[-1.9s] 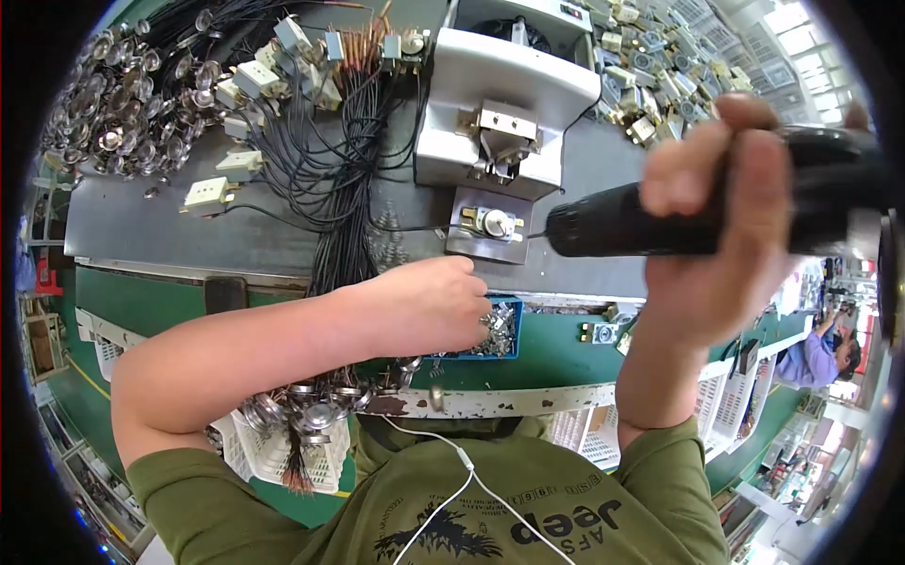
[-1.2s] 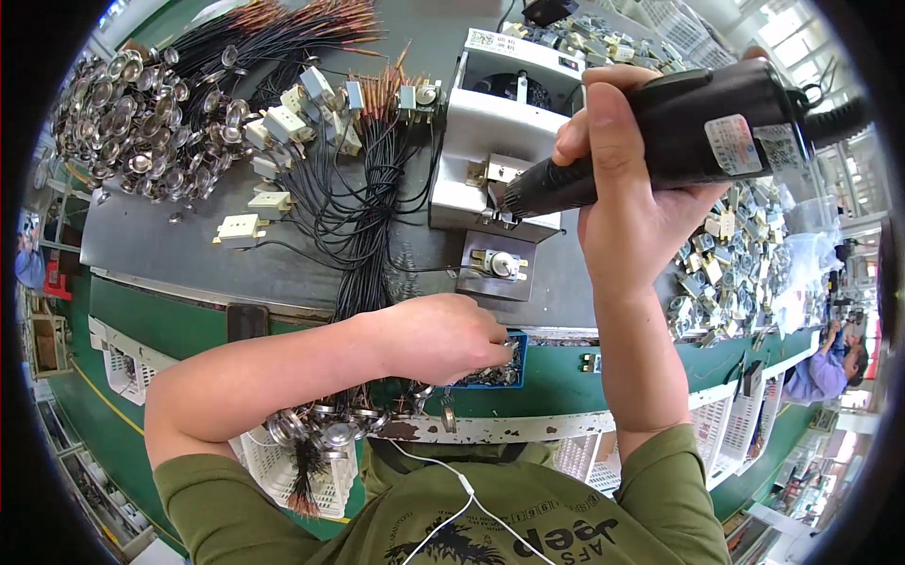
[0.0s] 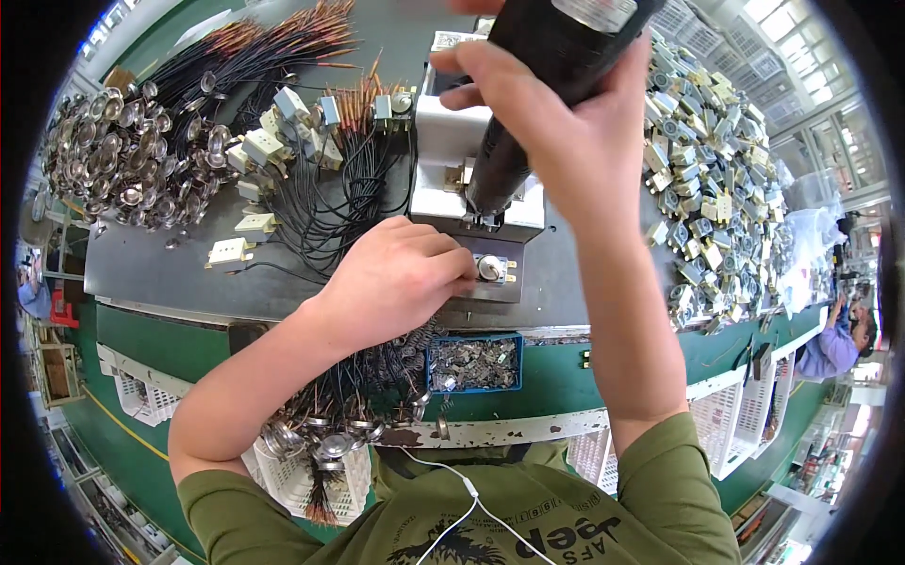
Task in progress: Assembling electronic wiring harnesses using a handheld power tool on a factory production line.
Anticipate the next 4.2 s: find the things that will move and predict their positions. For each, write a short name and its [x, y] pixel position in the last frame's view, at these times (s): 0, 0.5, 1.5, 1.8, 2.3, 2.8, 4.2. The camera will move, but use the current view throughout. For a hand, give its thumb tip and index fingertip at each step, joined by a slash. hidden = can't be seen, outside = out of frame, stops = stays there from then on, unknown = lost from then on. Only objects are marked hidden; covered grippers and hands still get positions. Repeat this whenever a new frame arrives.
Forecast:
black electric screwdriver: [552, 56] [646, 139] [535, 107] [579, 130] [565, 121] [702, 113] [556, 137]
thermostat switch block: [491, 268] [491, 268] hidden hidden hidden [486, 289] hidden
left hand: [466, 287]/[461, 278] [466, 282]/[464, 273] [462, 281]/[458, 271] [467, 272]/[450, 254] [465, 279]/[459, 253] [450, 303]/[483, 275] [303, 310]/[319, 239]
right hand: [481, 76]/outside [519, 147]/[524, 130] [462, 153]/[492, 127] [437, 198]/[450, 178] [440, 173]/[450, 143] [682, 149]/[738, 113] [394, 382]/[365, 357]

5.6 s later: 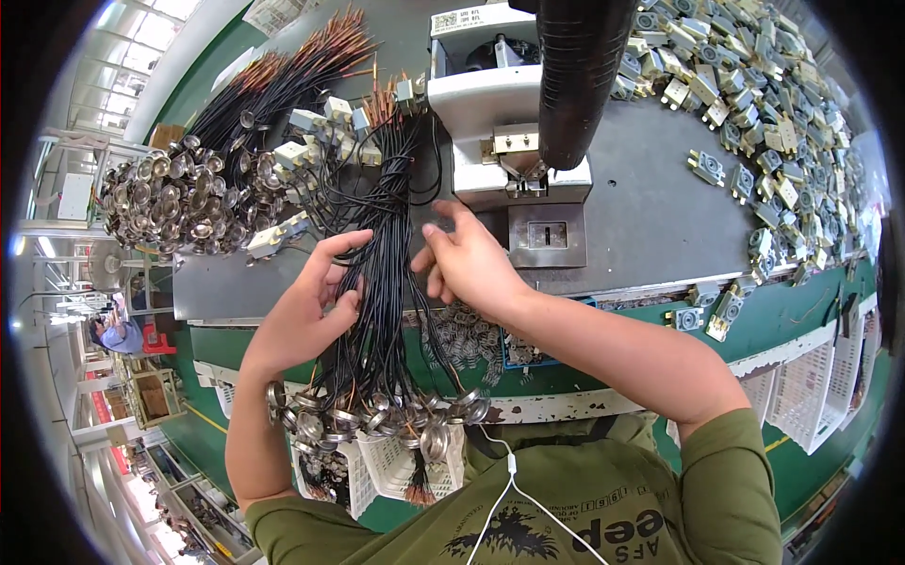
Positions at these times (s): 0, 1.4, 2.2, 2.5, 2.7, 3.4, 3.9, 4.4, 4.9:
black wire with round metal cap: [424, 314] [439, 290] [465, 289] [465, 288] [464, 287] [488, 312] [496, 305] [505, 347] [565, 358]
left hand: [355, 301]/[363, 235] [361, 307]/[373, 244] [369, 309]/[402, 254] [378, 318]/[420, 279] [397, 352]/[433, 322] [399, 355]/[421, 344] [479, 264]/[482, 253] [501, 309]/[500, 303] [503, 296]/[502, 284]
right hand: [424, 227]/[428, 222] [418, 274]/[411, 263] [457, 319]/[453, 261] unknown

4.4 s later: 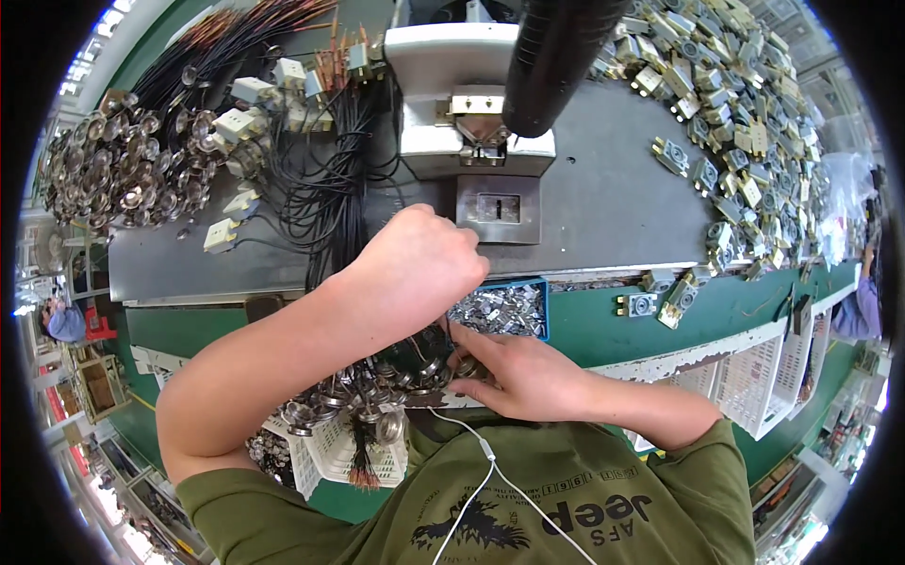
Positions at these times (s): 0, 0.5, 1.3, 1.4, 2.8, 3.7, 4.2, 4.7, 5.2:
black wire with round metal cap: [447, 325] [513, 335] hidden hidden hidden hidden hidden hidden hidden
left hand: [444, 284]/[443, 278] [447, 271]/[448, 258] [439, 272]/[449, 259] [438, 272]/[450, 259] [438, 268]/[449, 252] [439, 267]/[447, 254] [442, 263]/[444, 252] [444, 260]/[441, 251] [437, 265]/[445, 252]
right hand: [459, 391]/[451, 313] [526, 367]/[505, 343] [518, 371]/[497, 349] [517, 371]/[496, 349] [505, 308]/[485, 296] [517, 304]/[506, 295] [513, 300]/[510, 293] [531, 363]/[505, 347] [531, 358]/[497, 313]

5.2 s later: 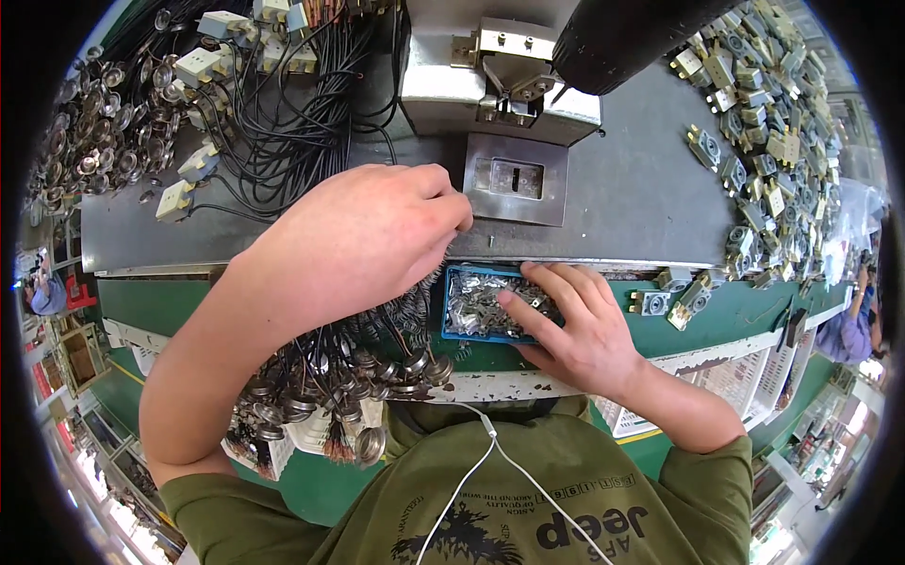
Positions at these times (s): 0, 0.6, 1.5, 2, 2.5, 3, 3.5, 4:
thermostat switch block: hidden hidden [545, 184] [507, 172] [526, 180] stops
black wire with round metal cap: hidden hidden [390, 224] [390, 224] [411, 266] [482, 256] [502, 253] [539, 235]
left hand: [432, 241]/[442, 226] [443, 237]/[457, 222] [370, 116]/[380, 74] [347, 165]/[369, 137] [343, 189]/[350, 160] [498, 198]/[509, 180] [496, 192]/[496, 170] [459, 230]/[472, 212]
right hand: [529, 350]/[498, 301] [538, 354]/[522, 305] [552, 236]/[550, 207] [526, 193]/[525, 161] [430, 324]/[447, 292] [502, 321]/[493, 250] [520, 306]/[515, 263] [579, 271]/[557, 211]

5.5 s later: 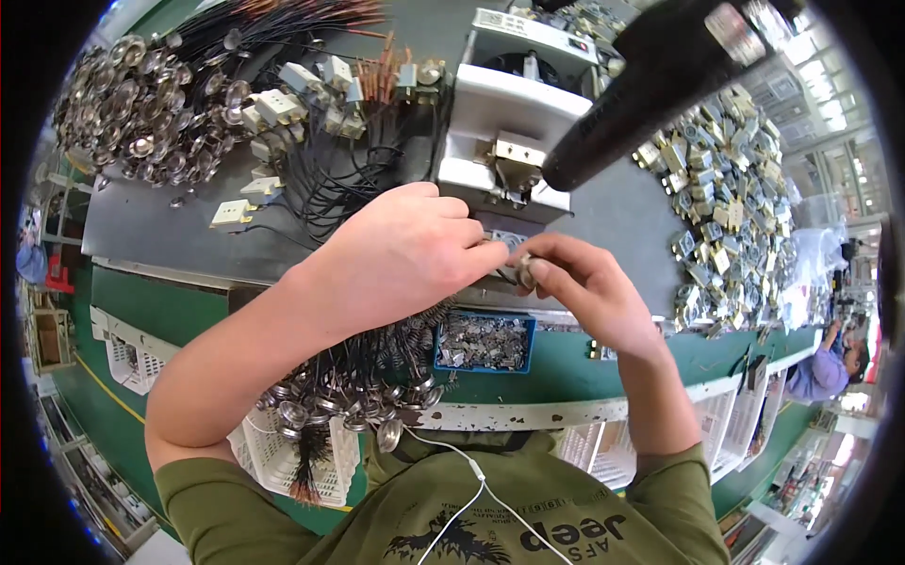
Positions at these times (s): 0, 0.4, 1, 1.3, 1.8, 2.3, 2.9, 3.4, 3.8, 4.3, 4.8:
black electric screwdriver: [665, 78] [665, 78] [665, 78] [665, 78] [720, 151] [713, 116] [680, 97] [678, 88] [659, 65] [694, 133] [701, 178]
black wire with round metal cap: [502, 277] [515, 277] [506, 303] [503, 250] [501, 247] [507, 250] stops
left hand: [458, 270]/[472, 257] [501, 281]/[478, 267] [465, 304]/[507, 286] [493, 266]/[496, 239] [487, 258]/[499, 232] [482, 253]/[489, 241] [484, 253]/[508, 238] [477, 250]/[485, 242] [481, 253]/[493, 245] [482, 260]/[496, 242] [488, 257]/[495, 237]
right hand: [532, 267]/[513, 261] [530, 295]/[542, 244] [622, 252]/[633, 196] [796, 225]/[824, 144] [597, 93]/outside [671, 49]/[719, 14] [582, 48]/outside [524, 35]/outside [561, 51]/[594, 16] [627, 76]/[619, 55] [618, 146]/[658, 87]

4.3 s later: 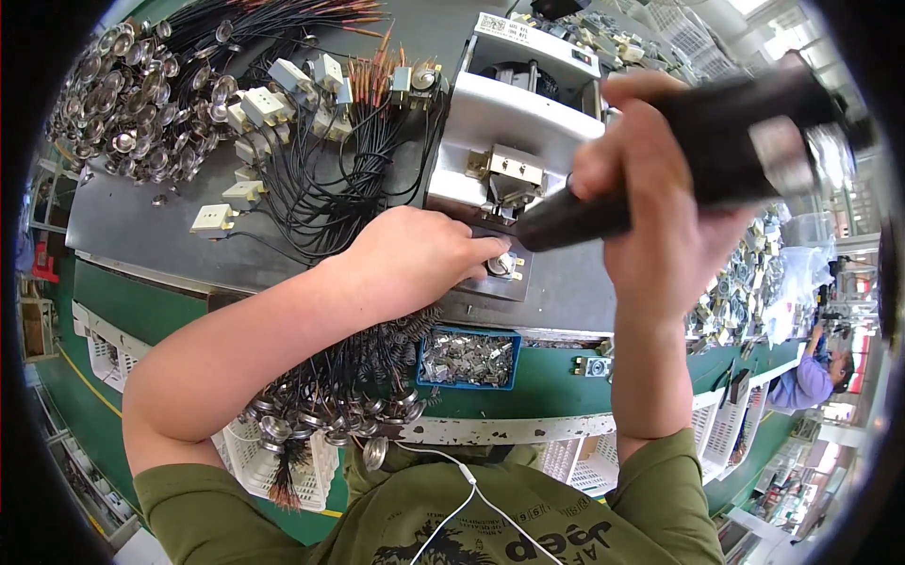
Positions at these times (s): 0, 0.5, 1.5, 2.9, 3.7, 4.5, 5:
black electric screwdriver: [700, 155] [702, 202] [680, 209] [684, 125] [715, 162] [658, 156] [631, 147]
black wire with round metal cap: [498, 264] [496, 263] [501, 263] [413, 251] hidden hidden hidden
left hand: [469, 273]/[484, 255] [476, 271]/[483, 249] [469, 267]/[489, 251] [465, 360]/[483, 348] [469, 275]/[466, 268] stops
right hand: [645, 97]/[636, 72] [626, 169]/[669, 108] [591, 188]/[593, 157] [623, 81]/[682, 53] [613, 132]/[622, 111] [561, 161]/[600, 136] [539, 148]/[619, 111]

